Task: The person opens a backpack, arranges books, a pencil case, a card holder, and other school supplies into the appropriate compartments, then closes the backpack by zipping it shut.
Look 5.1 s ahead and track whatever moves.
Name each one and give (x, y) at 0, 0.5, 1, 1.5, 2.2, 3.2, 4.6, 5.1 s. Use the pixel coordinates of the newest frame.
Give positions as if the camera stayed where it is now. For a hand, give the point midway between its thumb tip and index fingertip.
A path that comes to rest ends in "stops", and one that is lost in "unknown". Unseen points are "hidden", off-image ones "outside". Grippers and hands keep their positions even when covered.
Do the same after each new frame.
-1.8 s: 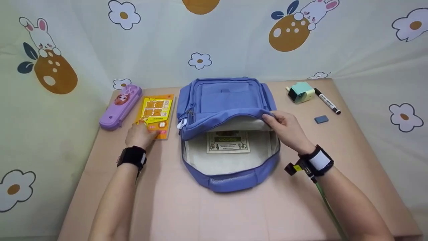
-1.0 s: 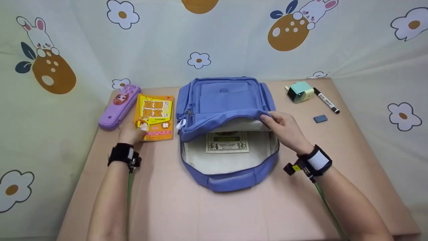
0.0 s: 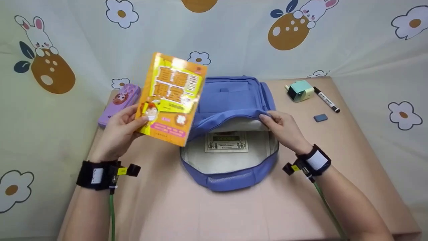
orange and yellow book: (171, 98) (235, 164) (228, 166) (221, 145) (226, 140) (225, 141) hidden hidden
blue backpack: (229, 131) (225, 114) (227, 124) (227, 127) stops
left hand: (145, 112) (201, 160) (202, 165) (200, 147) (209, 138) (180, 137) (197, 158) (199, 165)
right hand: (263, 123) (260, 122) (260, 121) (260, 120) (260, 120) (259, 122) (257, 151) (256, 160)

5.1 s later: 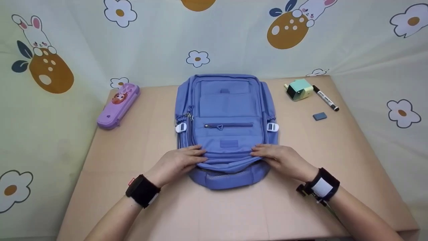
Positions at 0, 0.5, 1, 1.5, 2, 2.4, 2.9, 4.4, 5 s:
left hand: (199, 164) (199, 163) (172, 127) (174, 128) (175, 128) (175, 128) (173, 131) (173, 144) (172, 152)
right hand: (255, 159) (253, 167) (246, 165) (244, 166) (240, 167) (238, 168) (238, 168) (212, 172) (214, 162)

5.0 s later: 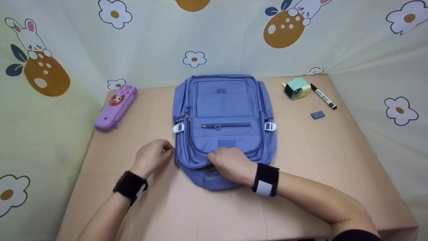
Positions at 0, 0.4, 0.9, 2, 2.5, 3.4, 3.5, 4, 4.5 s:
left hand: (170, 153) (170, 157) (169, 156) (180, 174) (184, 176) (191, 178) (195, 179) (209, 182) (210, 182)
right hand: (212, 163) (210, 167) (228, 170) (228, 164) (233, 167) (252, 159) (252, 158) (251, 159) (257, 160)

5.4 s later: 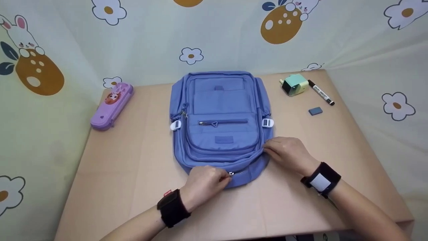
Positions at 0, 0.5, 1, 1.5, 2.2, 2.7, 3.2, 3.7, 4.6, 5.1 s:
left hand: (228, 181) (228, 177) (214, 168) (213, 162) (212, 162) (212, 163) (218, 165) (238, 166) (233, 163) (237, 164)
right hand: (261, 150) (260, 152) (259, 152) (246, 165) (239, 169) (253, 167) (258, 165) (258, 166) (272, 157) (274, 152)

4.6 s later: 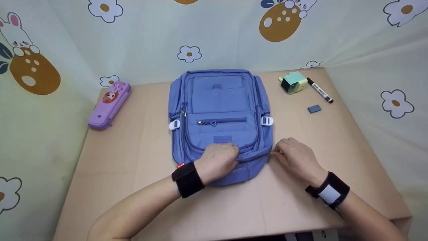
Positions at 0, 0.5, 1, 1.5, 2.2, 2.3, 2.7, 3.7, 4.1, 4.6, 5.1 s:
left hand: (232, 162) (236, 163) (258, 154) (253, 155) (252, 155) (252, 156) (252, 155) (251, 160) (250, 168) (231, 149) (179, 113)
right hand: (271, 156) (274, 151) (274, 150) (275, 146) (274, 130) (273, 127) (270, 117) (278, 117) (278, 114) (260, 120) (232, 117)

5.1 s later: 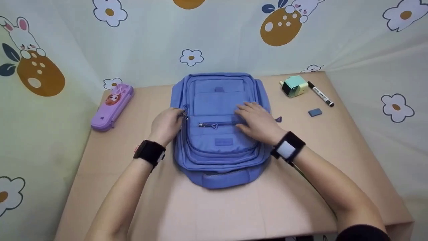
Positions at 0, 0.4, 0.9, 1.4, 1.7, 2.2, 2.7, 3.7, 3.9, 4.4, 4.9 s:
left hand: (181, 115) (180, 117) (180, 117) (178, 115) (179, 115) (179, 119) (179, 129) (180, 129) (179, 130) (177, 137) (178, 141)
right hand: (233, 120) (207, 117) (189, 117) (188, 118) (188, 118) (188, 120) (188, 121) (195, 149) unknown

